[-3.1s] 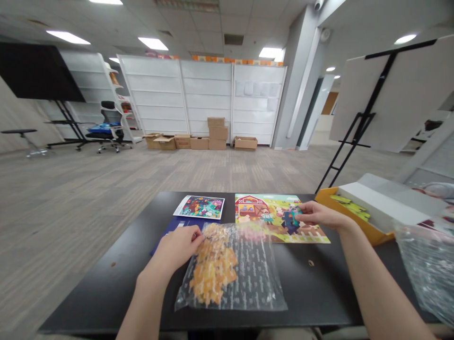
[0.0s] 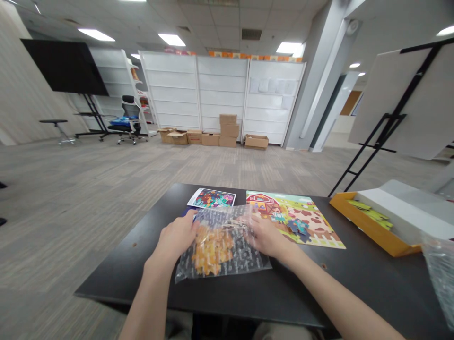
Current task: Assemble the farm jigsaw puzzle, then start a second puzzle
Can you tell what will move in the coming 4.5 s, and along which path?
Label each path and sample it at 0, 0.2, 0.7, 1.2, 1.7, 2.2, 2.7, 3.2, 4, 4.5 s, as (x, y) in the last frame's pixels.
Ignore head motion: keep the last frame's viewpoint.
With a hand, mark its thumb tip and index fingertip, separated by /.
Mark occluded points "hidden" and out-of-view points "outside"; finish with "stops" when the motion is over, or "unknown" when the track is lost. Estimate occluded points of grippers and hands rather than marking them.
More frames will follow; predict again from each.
clear printed plastic bag: (223, 242) (223, 243) (225, 245) (225, 247) (226, 247) (224, 245) (224, 247) (226, 244) (230, 249) (222, 245)
pink and blue puzzle piece bunch: (241, 227) (245, 229) (280, 222) (276, 225) stops
teal multicolored puzzle piece bunch: hidden hidden hidden hidden hidden hidden hidden hidden (222, 245) (236, 236)
right hand: (244, 232)/(236, 225) (245, 234)/(240, 230) (287, 224)/(279, 223) (283, 225)/(280, 221) (259, 238)/(262, 244) (231, 267)/(221, 235) (220, 266)/(210, 252) (221, 252)/(208, 250) (215, 261)/(201, 263) (238, 240)/(226, 235)

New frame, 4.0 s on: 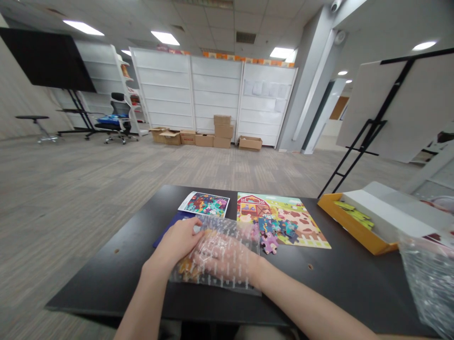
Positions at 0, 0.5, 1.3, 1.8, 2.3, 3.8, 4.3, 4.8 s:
clear printed plastic bag: (219, 253) (211, 248) (206, 255) (206, 256) (207, 259) (210, 258) (212, 262) (212, 262)
teal multicolored puzzle piece bunch: (209, 249) (225, 240) (304, 213) (303, 223) stops
left hand: (201, 230)/(202, 226) (190, 230)/(192, 225) (182, 233)/(183, 230) (183, 233)/(182, 230) (188, 229)/(186, 227) (184, 231)/(188, 231) (186, 233)/(190, 232) (188, 232)/(191, 231)
right hand: (202, 266)/(188, 268) (227, 243)/(214, 239) (305, 212)/(305, 210) (304, 221)/(306, 222) (293, 213)/(291, 216) (205, 271)/(196, 238) (204, 260)/(198, 243) (206, 251)/(201, 240)

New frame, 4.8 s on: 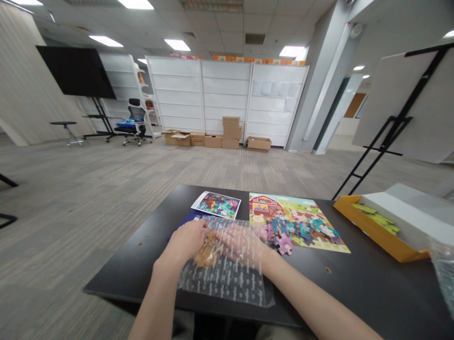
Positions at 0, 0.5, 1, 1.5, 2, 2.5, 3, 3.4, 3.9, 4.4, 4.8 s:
clear printed plastic bag: (226, 260) (227, 260) (224, 255) (222, 261) (225, 264) (223, 257) (225, 262) (227, 261) (224, 261) (221, 271) (220, 272)
light blue puzzle piece bunch: (222, 241) (227, 240) (244, 235) (270, 204) (266, 207) stops
orange-backed puzzle piece bunch: hidden hidden (204, 256) (204, 256) (204, 256) (204, 256) (204, 257) (206, 264) (220, 262) (286, 194) (290, 208)
left hand: (203, 229)/(205, 229) (202, 231)/(205, 228) (197, 231)/(201, 229) (196, 231)/(201, 231) (197, 231)/(202, 230) (197, 232)/(202, 231) (199, 232)/(204, 229) (201, 233)/(206, 229) (199, 233)/(204, 230) (195, 234)/(200, 231) (195, 234)/(200, 232)
right hand: (221, 248)/(215, 238) (223, 243)/(214, 238) (242, 240)/(239, 237) (272, 202)/(272, 199) (270, 203)/(272, 202) (239, 251)/(230, 245) (208, 263)/(209, 244) (208, 273)/(200, 250) (220, 276)/(215, 256) (284, 198)/(285, 193) (289, 212)/(286, 206)

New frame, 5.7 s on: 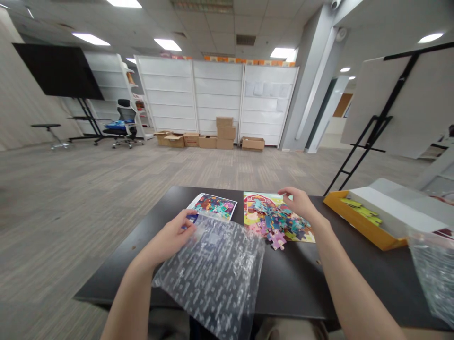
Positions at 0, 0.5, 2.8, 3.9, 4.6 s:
clear printed plastic bag: (215, 270) (222, 196) (380, 207) (391, 206) (391, 206)
left hand: (199, 226)/(198, 215) (192, 198)/(184, 193) (251, 233)/(251, 234) (253, 239)/(253, 238) (267, 256)/(268, 236)
right hand: (285, 197)/(277, 194) (257, 252)/(252, 214) (393, 196)/(393, 195) (303, 199)/(306, 210) (298, 201)/(301, 208)

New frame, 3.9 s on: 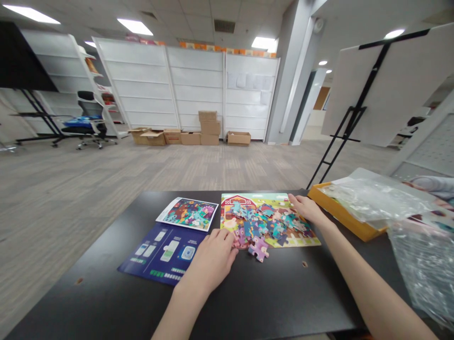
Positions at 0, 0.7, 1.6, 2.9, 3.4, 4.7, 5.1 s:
purple puzzle piece: (259, 249) (258, 256) (271, 295) (266, 276) stops
turquoise puzzle piece: hidden hidden hidden (283, 218) (293, 210) hidden hidden
left hand: (235, 248)/(236, 247) (251, 268)/(251, 244) (269, 306)/(276, 283) (261, 252)/(263, 254) (250, 249)/(256, 249) (238, 245)/(241, 247) (243, 245)/(246, 247)
right hand: (289, 195)/(292, 206) (284, 198)/(287, 205) (287, 195)/(288, 204) (281, 221)/(282, 215) (294, 202)/(294, 205) (291, 230)/(290, 221) (290, 230)/(289, 221)

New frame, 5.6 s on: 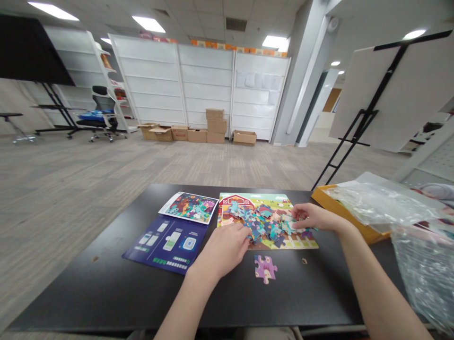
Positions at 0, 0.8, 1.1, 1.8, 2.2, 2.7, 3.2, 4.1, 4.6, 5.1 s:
teal and white puzzle piece: (288, 225) (289, 219) (269, 226) (263, 228) (262, 228) (262, 224) (262, 221) (260, 228) (264, 226) (266, 225)
teal and orange puzzle piece: hidden (254, 233) (258, 226) (253, 225) (254, 229) (253, 227) (254, 224) (252, 245) (253, 242) (257, 238)
left hand: (247, 239)/(249, 242) (248, 239)/(252, 240) (264, 232)/(262, 221) (264, 231)/(266, 227) (267, 232)/(266, 231) (264, 230)/(263, 222) (268, 231)/(264, 225) (257, 233)/(251, 223) (261, 228)/(254, 224) (263, 229)/(260, 229)
right hand: (292, 228)/(296, 221) (288, 221)/(295, 215) (270, 231)/(275, 223) (268, 238)/(266, 228) (266, 236)/(266, 228) (263, 234)/(266, 230) (261, 224)/(266, 227) (258, 241)/(258, 230) (258, 233)/(258, 225) (259, 235)/(255, 223)

